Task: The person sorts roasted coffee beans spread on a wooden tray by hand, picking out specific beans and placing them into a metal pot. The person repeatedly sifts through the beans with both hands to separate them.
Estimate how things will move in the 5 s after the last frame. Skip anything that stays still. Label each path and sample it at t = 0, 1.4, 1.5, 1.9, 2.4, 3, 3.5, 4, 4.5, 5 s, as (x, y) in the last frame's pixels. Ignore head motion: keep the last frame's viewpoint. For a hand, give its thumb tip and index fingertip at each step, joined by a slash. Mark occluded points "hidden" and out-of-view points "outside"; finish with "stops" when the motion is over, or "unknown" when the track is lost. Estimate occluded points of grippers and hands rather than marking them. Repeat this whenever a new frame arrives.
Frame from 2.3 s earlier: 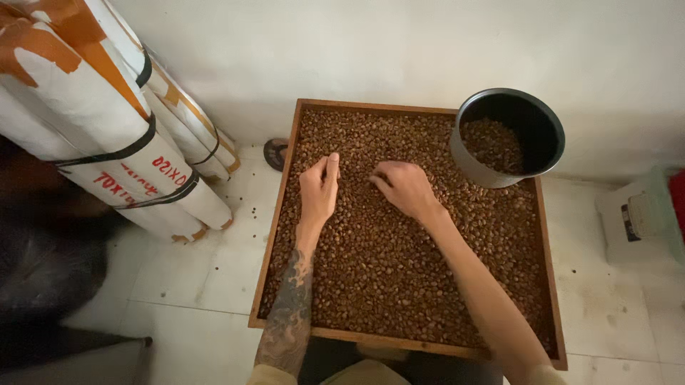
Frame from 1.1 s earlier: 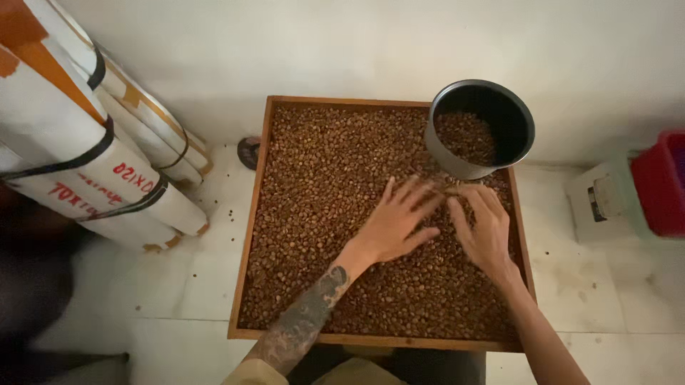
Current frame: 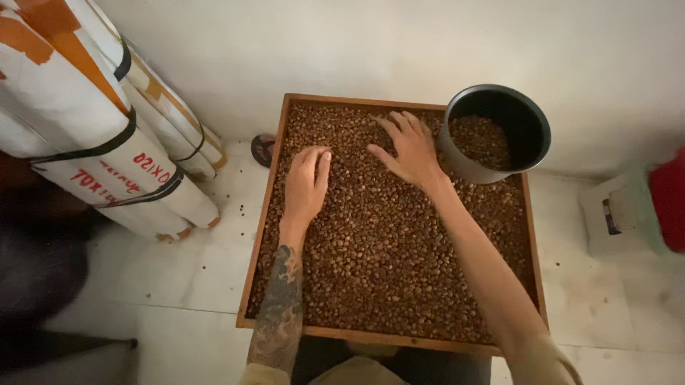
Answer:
small handful of roasted coffee beans: hidden hidden hidden hidden (420, 209) (424, 201) (429, 197) (433, 192) (438, 186) (421, 198)
left hand: (328, 155)/(330, 149) (347, 170)/(358, 169) (362, 175)/(365, 176) (363, 176)/(361, 172) (351, 166)/(351, 183) (380, 207)/(374, 199) (372, 181)/(368, 201) (373, 175)/(368, 200) (384, 196)/(382, 194) (365, 179)/(372, 195)
right hand: (367, 149)/(380, 120) (388, 176)/(392, 172) (384, 177)/(385, 167) (389, 170)/(389, 167) (401, 213)/(393, 210) (421, 180)/(412, 196) (396, 209)/(395, 206) (395, 209)/(393, 210) (425, 177)/(414, 183) (399, 226)/(397, 223)

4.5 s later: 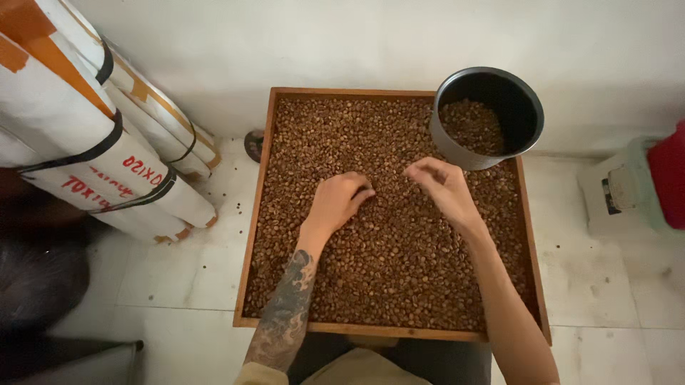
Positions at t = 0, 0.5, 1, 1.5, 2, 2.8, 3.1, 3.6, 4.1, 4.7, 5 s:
small handful of roasted coffee beans: (424, 175) (407, 188) (390, 202) (372, 239) (454, 164) hidden hidden hidden hidden hidden hidden
left hand: (371, 188)/(370, 185) (350, 172)/(358, 187) (391, 180)/(406, 192) (327, 151)/(341, 152) (355, 164)/(363, 162) (443, 224)/(447, 202) (390, 173)/(389, 148) (310, 142)/(310, 131) (318, 159)/(320, 152) (307, 146)/(311, 152) (316, 153)/(323, 165)
right hand: (410, 167)/(400, 174) (388, 217)/(386, 215) (402, 161)/(365, 177) (357, 252)/(352, 245) (457, 138)/(439, 153) (489, 154)/(487, 145) (374, 296)/(362, 273) (336, 204)/(331, 183) (350, 205)/(356, 200) (336, 213)/(336, 217) (365, 171)/(356, 172)

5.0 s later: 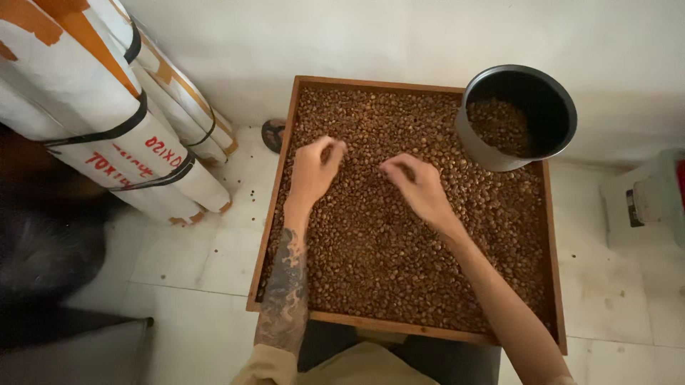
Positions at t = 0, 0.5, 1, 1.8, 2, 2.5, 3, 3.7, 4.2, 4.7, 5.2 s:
small handful of roasted coffee beans: (405, 171) (403, 160) (412, 159) (426, 157) (430, 156) (414, 173) (429, 159) (417, 184) (437, 163) (423, 168) (410, 172)
left hand: (341, 142)/(347, 155) (348, 154)/(348, 153) (361, 167)/(363, 168) (361, 156)/(364, 149) (378, 164)/(380, 156) (371, 149)/(373, 157) (386, 169)/(384, 160) (377, 156)/(374, 166) (377, 170)/(374, 171) (358, 146)/(362, 168) (364, 146)/(365, 168)
right hand: (389, 164)/(380, 164) (385, 152)/(388, 160) (379, 187)/(381, 185) (382, 150)/(383, 153) (434, 138)/(419, 148) (399, 170)/(395, 166) (424, 140)/(417, 155) (398, 195)/(399, 186) (431, 142)/(421, 157) (392, 166)/(398, 171) (387, 182)/(382, 176)

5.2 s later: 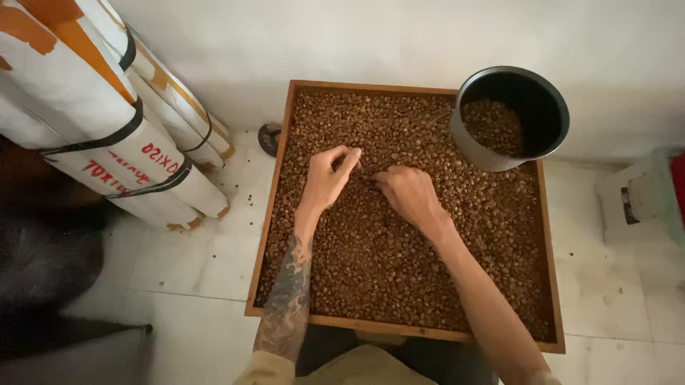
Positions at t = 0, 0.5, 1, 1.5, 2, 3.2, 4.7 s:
small handful of roasted coffee beans: (405, 174) (393, 178) hidden hidden hidden (497, 104) hidden
left hand: (359, 149)/(361, 171) (333, 144)/(338, 163) (333, 175)/(333, 174) (304, 145)/(322, 160) (313, 143)/(317, 166) (367, 147)/(376, 146) (334, 160)/(338, 155)
right hand: (383, 184)/(378, 179) (393, 166)/(379, 168) (345, 183)/(344, 177) (348, 171)/(342, 180) (356, 169)/(345, 174) (518, 81)/(496, 79) (389, 207)/(392, 200)

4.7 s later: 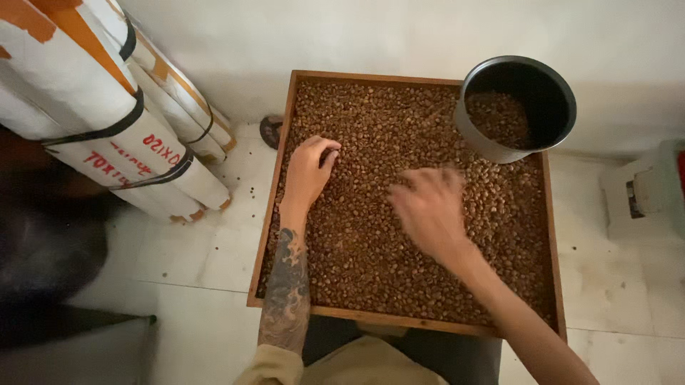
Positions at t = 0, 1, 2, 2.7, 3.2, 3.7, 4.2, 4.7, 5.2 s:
small handful of roasted coffee beans: hidden hidden hidden (458, 158) (459, 174) (484, 187) (511, 200) (540, 214) (549, 249)
left hand: (336, 151)/(340, 146) (338, 149)/(333, 152) (348, 135)/(360, 146) (363, 143)/(374, 159) (369, 139)/(374, 168) (374, 137)/(374, 163) (487, 191)/(490, 182) (474, 170)/(479, 184) (502, 216)/(491, 212)
right hand: (392, 198)/(394, 192) (343, 173)/(345, 162) (390, 159)/(393, 156) (461, 137)/(448, 153) (449, 160)/(449, 172) (388, 175)/(388, 168) (495, 201)/(494, 193) (524, 197)/(520, 204) (520, 239)/(517, 235)

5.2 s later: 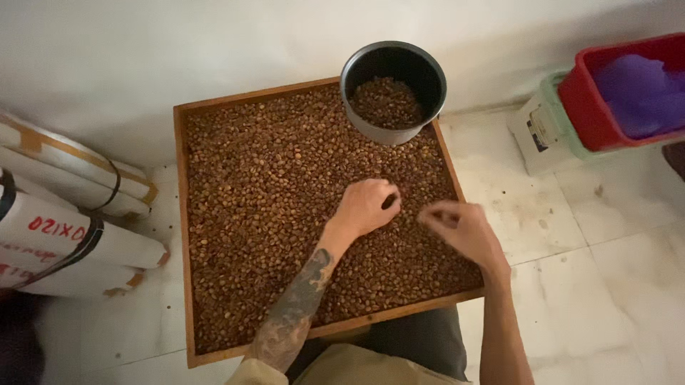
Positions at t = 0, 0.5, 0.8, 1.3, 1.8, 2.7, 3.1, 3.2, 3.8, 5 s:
small handful of roasted coffee beans: (446, 218) (429, 187) hidden hidden hidden (418, 183) (378, 195) (373, 196) (381, 178) hidden
left hand: (402, 199)/(396, 197) (396, 180)/(395, 176) (380, 184)/(381, 177) (385, 193)/(388, 189) (329, 152)/(344, 170) (341, 171)/(339, 168) (310, 168)/(313, 164) (310, 169)/(314, 167) (349, 153)/(364, 145) (323, 232)/(327, 214)
right hand: (420, 216)/(418, 213) (418, 184)/(421, 173) (433, 185)/(426, 190) (410, 206)/(403, 205) (414, 188)/(409, 193) (412, 170)/(405, 175) (364, 193)/(362, 187) (362, 192)/(360, 190) (391, 157)/(379, 164) (376, 176)/(388, 152)

